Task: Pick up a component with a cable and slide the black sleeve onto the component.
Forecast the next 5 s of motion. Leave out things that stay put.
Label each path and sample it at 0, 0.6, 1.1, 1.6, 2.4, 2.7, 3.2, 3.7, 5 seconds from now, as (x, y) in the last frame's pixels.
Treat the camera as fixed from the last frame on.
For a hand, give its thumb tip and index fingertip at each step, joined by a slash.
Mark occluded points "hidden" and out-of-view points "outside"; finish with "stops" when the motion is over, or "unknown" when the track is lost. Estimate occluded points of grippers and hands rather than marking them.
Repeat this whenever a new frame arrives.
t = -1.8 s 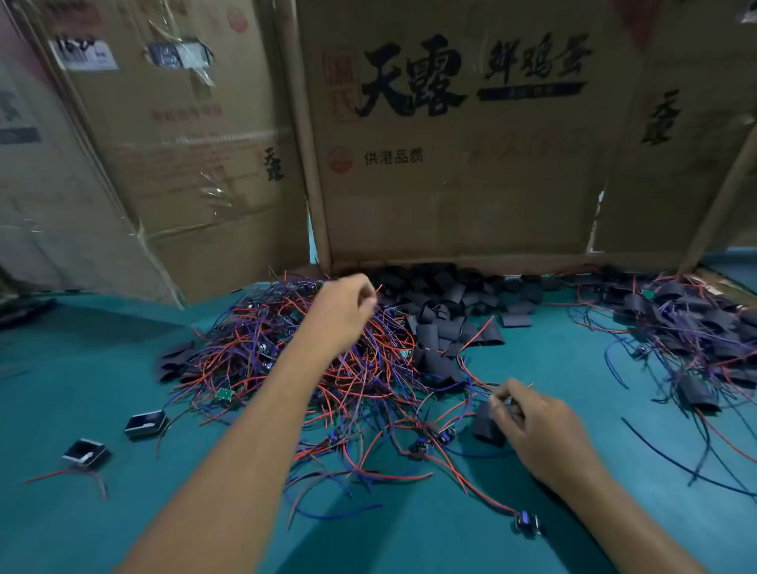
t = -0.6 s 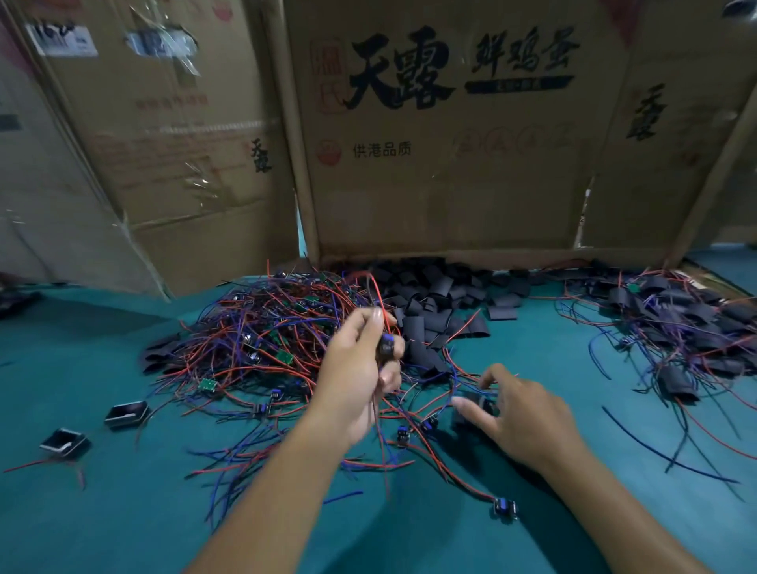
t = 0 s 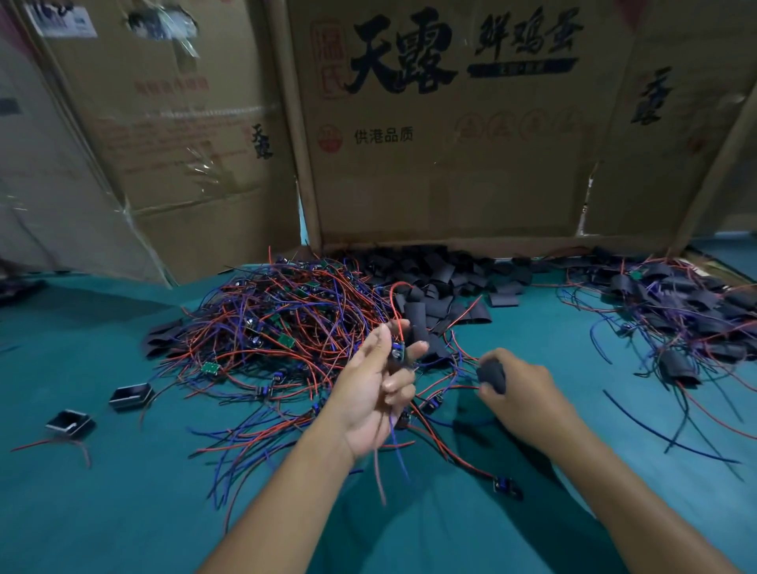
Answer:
small circuit board with red and purple wires: (397, 352) (359, 339) (322, 335) (324, 333) (324, 334) (334, 337) (414, 337) (438, 347) (475, 344)
black sleeve: (492, 375) (462, 377) (443, 377) (430, 397) (433, 391) (430, 393) (459, 368) (463, 366) (485, 346)
left hand: (388, 327)/(409, 326) (342, 305)/(373, 313) (300, 296)/(320, 310) (302, 295)/(324, 314) (299, 296)/(322, 314) (312, 297)/(336, 315) (402, 330)/(421, 313) (447, 354)/(435, 342) (443, 359)/(447, 343)
right hand: (482, 385)/(481, 371) (449, 389)/(440, 377) (437, 385)/(417, 379) (400, 418)/(420, 394) (406, 412)/(411, 372) (404, 414)/(409, 367) (434, 378)/(440, 346) (441, 379)/(449, 334) (482, 350)/(481, 342)

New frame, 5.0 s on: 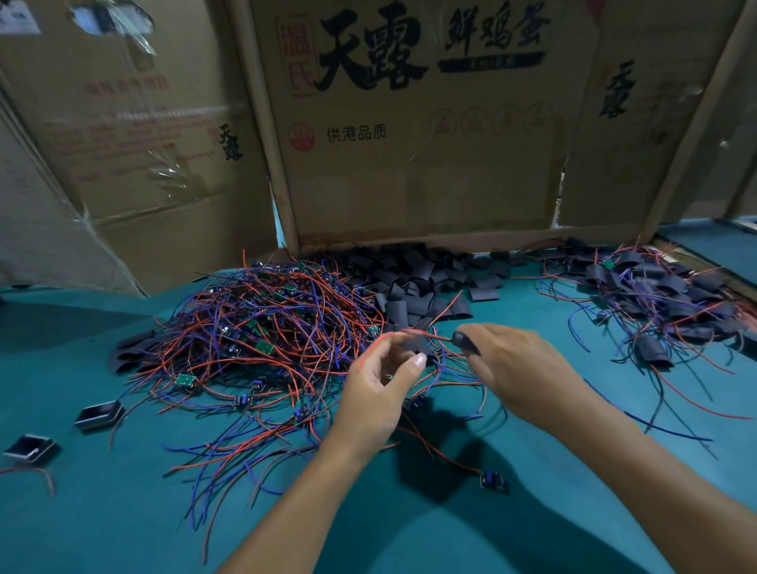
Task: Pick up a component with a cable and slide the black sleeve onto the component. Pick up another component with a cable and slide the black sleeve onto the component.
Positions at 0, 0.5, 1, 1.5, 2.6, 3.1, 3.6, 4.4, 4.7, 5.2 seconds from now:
small circuit board with red and purple wires: hidden hidden hidden hidden (321, 265) (335, 292) (370, 323) (397, 363) (401, 357) (404, 355)
black sleeve: hidden hidden hidden (460, 310) (470, 344) (466, 342) (425, 364) (432, 325) (419, 334) (427, 328)
left hand: (424, 357)/(428, 340) (392, 355)/(401, 361) (396, 369)/(393, 380) (397, 355)/(397, 364) (340, 270)/(321, 251) (336, 301)/(333, 276) (378, 332)/(373, 280) (408, 356)/(406, 373) (407, 361)/(405, 385) (420, 348)/(426, 368)
right hand: (464, 346)/(462, 338) (587, 276)/(612, 252) (481, 299)/(480, 291) (475, 306)/(460, 315) (449, 343)/(453, 323) (444, 342)/(453, 322) (407, 368)/(401, 342) (433, 333)/(417, 322) (418, 342)/(405, 331) (429, 333)/(405, 320)

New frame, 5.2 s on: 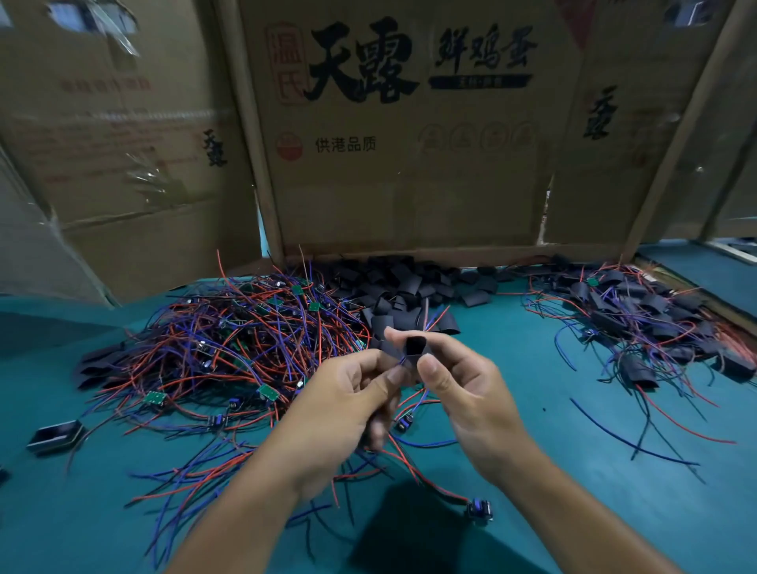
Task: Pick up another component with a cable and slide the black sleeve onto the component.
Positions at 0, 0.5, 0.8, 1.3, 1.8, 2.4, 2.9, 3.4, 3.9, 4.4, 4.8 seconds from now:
small circuit board with red and purple wires: (390, 376) (369, 373) (357, 369) (361, 372) (366, 378) (374, 390) (380, 385) (399, 379) (397, 383) (398, 394) (562, 287)
black sleeve: (415, 348) (428, 348) (465, 344) (455, 354) (451, 354) (402, 400) (448, 369) (424, 382) (414, 387) (410, 398) (567, 285)
left hand: (408, 369)/(414, 391) (377, 359)/(388, 379) (358, 360)/(364, 381) (363, 360)/(361, 383) (379, 373)/(358, 393) (386, 379)/(382, 392) (384, 395)/(377, 392) (392, 370)/(392, 382) (402, 376)/(391, 405) (406, 395)/(384, 413) (348, 358)/(355, 378)
right hand: (418, 354)/(392, 339) (422, 357)/(410, 335) (443, 359)/(442, 321) (438, 367)/(435, 337) (431, 372)/(439, 328) (384, 416)/(395, 387) (426, 375)/(434, 356) (404, 399)/(411, 367) (399, 404)/(402, 372) (406, 410)/(394, 378) (579, 291)/(572, 287)

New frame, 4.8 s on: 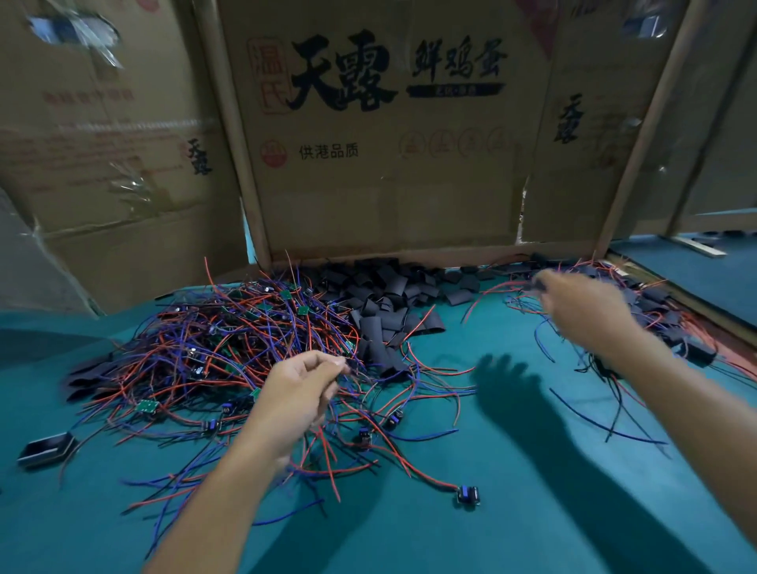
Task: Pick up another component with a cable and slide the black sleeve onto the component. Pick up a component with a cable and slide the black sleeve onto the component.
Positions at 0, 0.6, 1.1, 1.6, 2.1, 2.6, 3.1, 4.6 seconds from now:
small circuit board with red and purple wires: hidden hidden hidden hidden hidden (294, 296) (268, 303) (243, 325)
black sleeve: hidden (389, 328) (384, 386) (397, 362) (403, 358) (405, 360) (418, 353) (405, 371)
left hand: (338, 359)/(346, 377) (274, 355)/(268, 379) (393, 406)/(387, 369) (318, 317)/(323, 316) (297, 298)/(290, 303) (321, 316)/(303, 320) (278, 295)/(284, 306) (253, 314)/(260, 323)
right hand: (553, 287)/(548, 283) (381, 321)/(395, 331) (382, 372)/(391, 381) (399, 361)/(393, 356) (405, 356)/(395, 355) (407, 356)/(399, 355) (408, 363)/(412, 346) (388, 387)/(401, 358)

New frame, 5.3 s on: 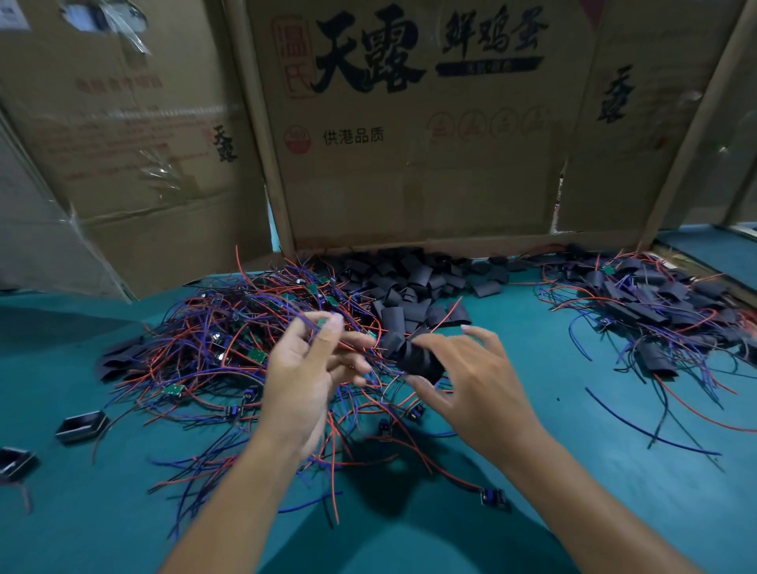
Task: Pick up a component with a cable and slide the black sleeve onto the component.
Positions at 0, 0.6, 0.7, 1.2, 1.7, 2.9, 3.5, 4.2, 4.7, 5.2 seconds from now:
small circuit board with red and purple wires: (322, 328) (395, 347) (395, 346) (389, 345) (391, 349) (398, 375) hidden hidden hidden hidden
black sleeve: (420, 360) (421, 358) (421, 357) (423, 353) (418, 355) (413, 378) hidden hidden hidden hidden
flat black sleeve: hidden hidden hidden hidden hidden hidden hidden (453, 349) (472, 338) (602, 334)
left hand: (338, 319)/(337, 326) (384, 347)/(386, 345) (382, 348)/(383, 345) (379, 348)/(376, 350) (381, 352)/(378, 354) (401, 376)/(393, 376) (358, 355)/(353, 374) (377, 371)/(371, 377) (380, 372)/(376, 381) (348, 353)/(348, 366)
right hand: (410, 375)/(419, 348) (409, 374)/(409, 342) (409, 374)/(409, 340) (412, 370)/(417, 335) (410, 372)/(411, 335) (409, 385)/(403, 360) (561, 284)/(585, 255) (444, 333)/(448, 347) (469, 336)/(470, 335) (412, 346)/(424, 328)

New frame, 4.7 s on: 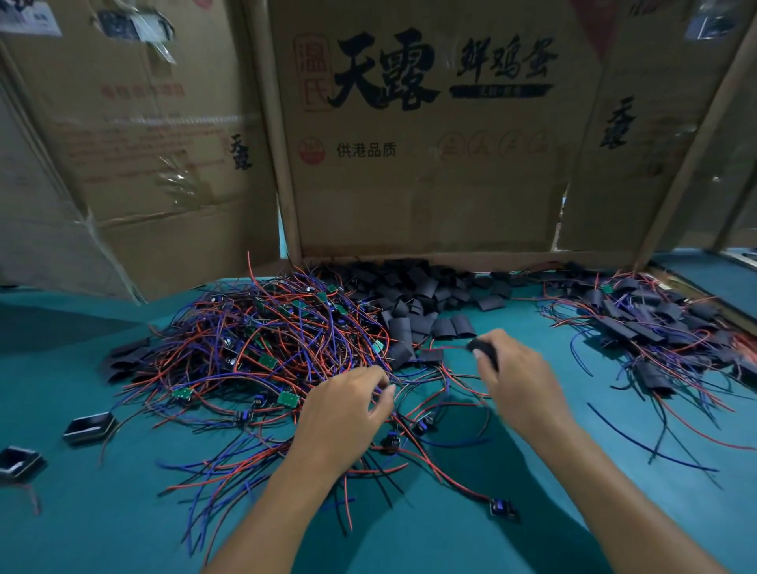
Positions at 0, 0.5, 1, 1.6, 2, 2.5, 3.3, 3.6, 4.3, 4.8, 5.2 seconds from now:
flat black sleeve: (483, 352) (607, 352) stops
black sleeve: (431, 355) (428, 350) (480, 347) (477, 373) (482, 370) (486, 368) (488, 368) (476, 369) (450, 368) (422, 405) (417, 408)
small circuit board with red and purple wires: hidden hidden (328, 398) (329, 398) (329, 399) (310, 342) (290, 317) (301, 306) (309, 310) (304, 309) (302, 307)
left hand: (393, 382)/(388, 390) (363, 363)/(362, 375) (305, 341)/(306, 359) (333, 376)/(320, 388) (342, 391)/(322, 388) (320, 338)/(315, 328) (291, 313)/(294, 296) (296, 305)/(308, 287) (298, 306)/(315, 293) (296, 304)/(308, 292) (294, 304)/(304, 290)
right hand: (478, 349)/(479, 348) (419, 357)/(431, 339) (458, 334)/(465, 345) (452, 360)/(445, 377) (451, 361)/(449, 378) (458, 352)/(452, 370) (454, 354)/(449, 361) (450, 366)/(438, 352) (426, 382)/(422, 353) (406, 425)/(394, 382) (396, 429)/(393, 388)

